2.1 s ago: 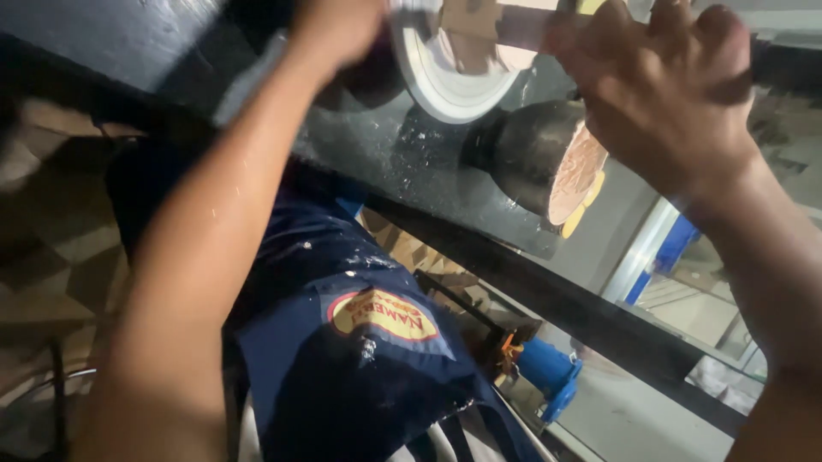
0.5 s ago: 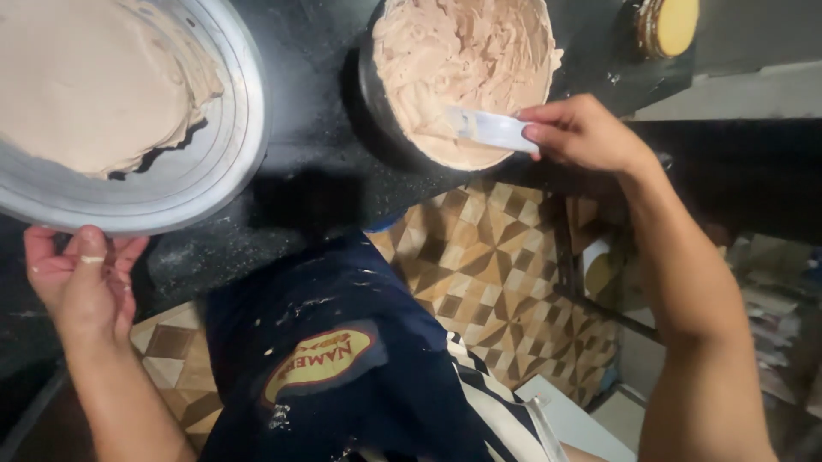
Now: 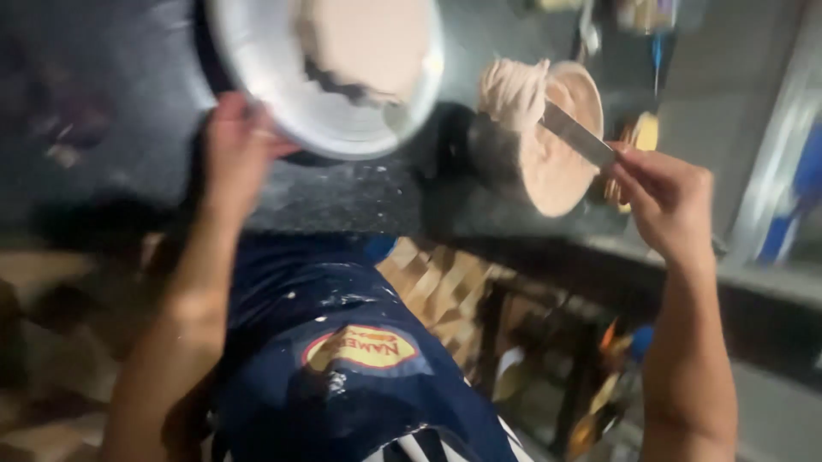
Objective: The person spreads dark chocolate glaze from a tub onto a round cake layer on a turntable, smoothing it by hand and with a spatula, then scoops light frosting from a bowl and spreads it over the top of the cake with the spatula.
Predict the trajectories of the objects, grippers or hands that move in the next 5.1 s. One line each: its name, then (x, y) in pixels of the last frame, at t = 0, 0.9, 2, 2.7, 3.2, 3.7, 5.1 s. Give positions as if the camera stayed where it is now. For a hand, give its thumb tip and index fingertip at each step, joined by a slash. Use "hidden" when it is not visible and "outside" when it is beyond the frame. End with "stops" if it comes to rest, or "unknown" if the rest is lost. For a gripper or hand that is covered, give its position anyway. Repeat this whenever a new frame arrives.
long metal spatula with black handle: (593, 149) (351, 75) (359, 73) (349, 61) (349, 82) (350, 107) (375, 120)
round silver cake turntable: (327, 51) (337, 88) (341, 93) (332, 103) (333, 93) (333, 100) (348, 88)
round frosted cake: (366, 38) (364, 74) (364, 76) (352, 85) (358, 70) (350, 80) (379, 70)
left hand: (271, 115)/(271, 100) (333, 144)/(307, 116) (307, 126)/(310, 118) (271, 100)/(261, 93) (320, 144)/(307, 130) (293, 107)/(292, 91) (279, 98)/(279, 91)
right hand: (614, 168)/(610, 153) (389, 69)/(346, 73) (411, 70)/(365, 78) (417, 65)/(369, 60) (446, 14)/(374, 15) (348, 100)/(342, 100) (385, 118)/(383, 108)

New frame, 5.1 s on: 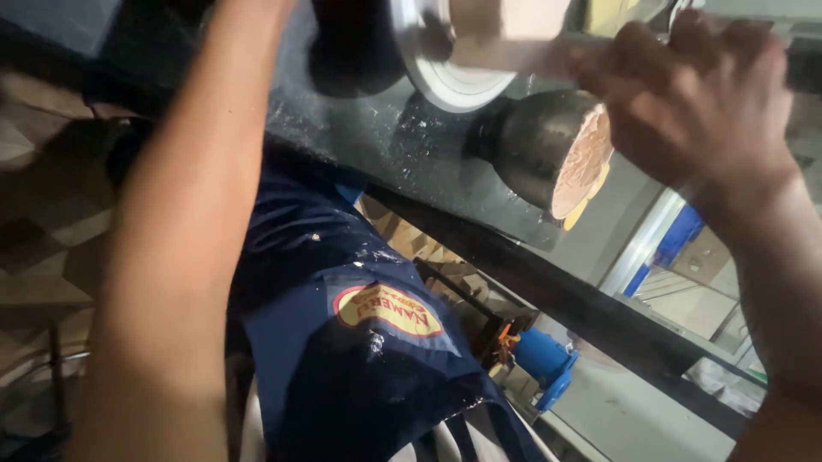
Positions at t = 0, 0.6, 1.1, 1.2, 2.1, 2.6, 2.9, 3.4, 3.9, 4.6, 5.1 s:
long metal spatula with black handle: (584, 60) (541, 213) (610, 298) (622, 281) (584, 261) (587, 220) (544, 119) (552, 101) (545, 121) (540, 126) (535, 128)
round silver cake turntable: (465, 28) outside (506, 18) (505, 23) (519, 15) (474, 14) outside outside outside outside outside
round frosted cake: (507, 21) outside outside (501, 3) outside (475, 11) (509, 4) outside (521, 0) (525, 9) (520, 7)
left hand: (391, 9)/(387, 2) (391, 118)/(394, 103) (417, 117)/(406, 82) (413, 121)/(400, 86) (412, 124)/(398, 95) (398, 151)/(393, 142) (389, 76)/(371, 41) (394, 67)/(371, 29) (414, 62)/(390, 18) (425, 61)/(400, 15) (420, 76)/(398, 38)
right hand: (607, 60)/(595, 51) (520, 240)/(540, 225) (621, 328)/(616, 303) (645, 309)/(631, 285) (584, 260)/(574, 243) (579, 261)/(589, 234) (526, 168)/(551, 139) (529, 139)/(546, 107) (532, 155)/(550, 128) (530, 167)/(542, 145) (525, 171)/(540, 147)

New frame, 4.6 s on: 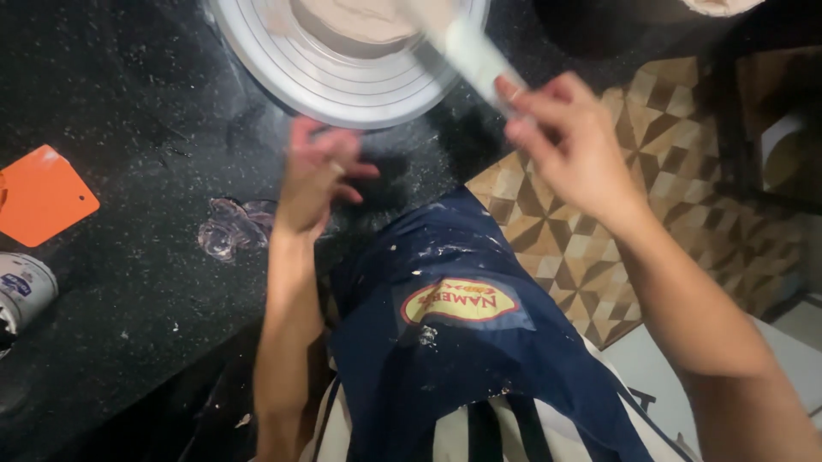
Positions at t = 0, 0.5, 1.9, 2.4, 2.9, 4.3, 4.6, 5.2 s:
long metal spatula with black handle: (488, 69) (486, 76) (645, 129) (598, 81) (560, 81) (537, 97) (531, 94) (502, 98)
round silver cake turntable: (347, 15) (350, 12) (375, 24) (398, 34) stops
round frosted cake: (360, 13) (360, 12) (381, 17) (401, 26) stops
left hand: (353, 147)/(328, 115) (364, 152)/(344, 123) outside (524, 189)/(541, 163) (499, 133)/(531, 106) (485, 157)/(502, 126) (483, 155)/(494, 130) (464, 194)/(472, 191)
right hand: (515, 119)/(511, 81) (516, 125)/(510, 86) (631, 158)/(631, 151) (617, 117)/(616, 90) (571, 94)/(560, 72) (562, 106)/(542, 78) (554, 112)/(539, 78) (545, 123)/(543, 87)

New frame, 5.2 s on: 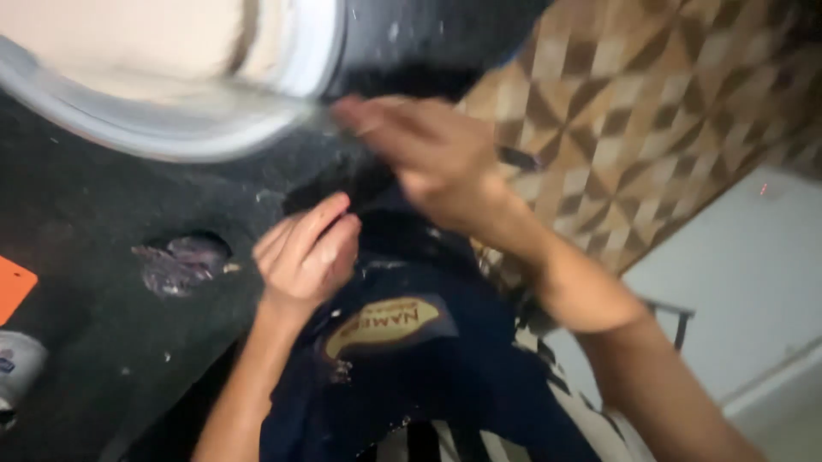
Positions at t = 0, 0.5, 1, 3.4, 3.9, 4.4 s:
long metal spatula with black handle: (321, 113) outside (477, 43) (454, 57) hidden hidden
round silver cake turntable: (161, 36) outside (145, 5) (164, 79) stops
round frosted cake: (141, 28) outside outside hidden hidden (150, 55)
left hand: (350, 212)/(352, 210) (234, 136)/(235, 120) outside (328, 117)/(308, 73) (330, 120)/(310, 76) (325, 127)/(308, 84)
right hand: (397, 119)/(360, 87) (612, 79)/(620, 22) (498, 111)/(496, 68) (349, 34)/(322, 37) unknown

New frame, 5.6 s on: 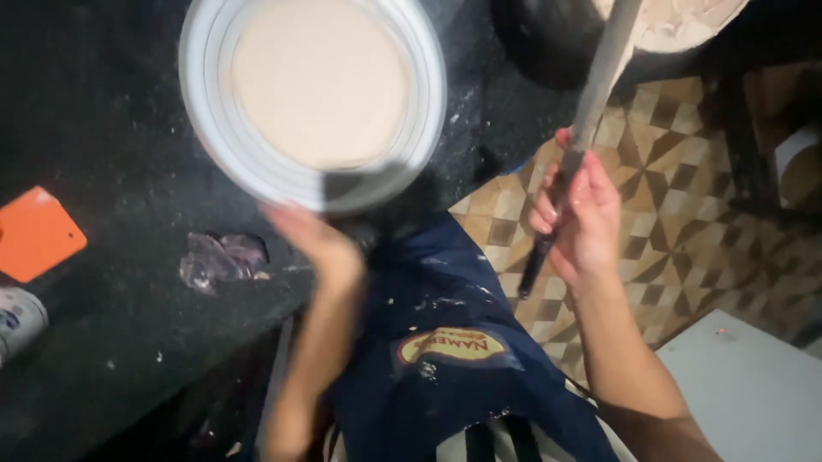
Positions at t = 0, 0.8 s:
long metal spatula with black handle: (588, 113) (468, 241)
round silver cake turntable: (313, 87) (364, 86)
round frosted cake: (319, 82) (367, 110)
left hand: (310, 196)/(303, 178) (463, 358)/(474, 352)
right hand: (580, 174)/(564, 135) (485, 194)/(440, 192)

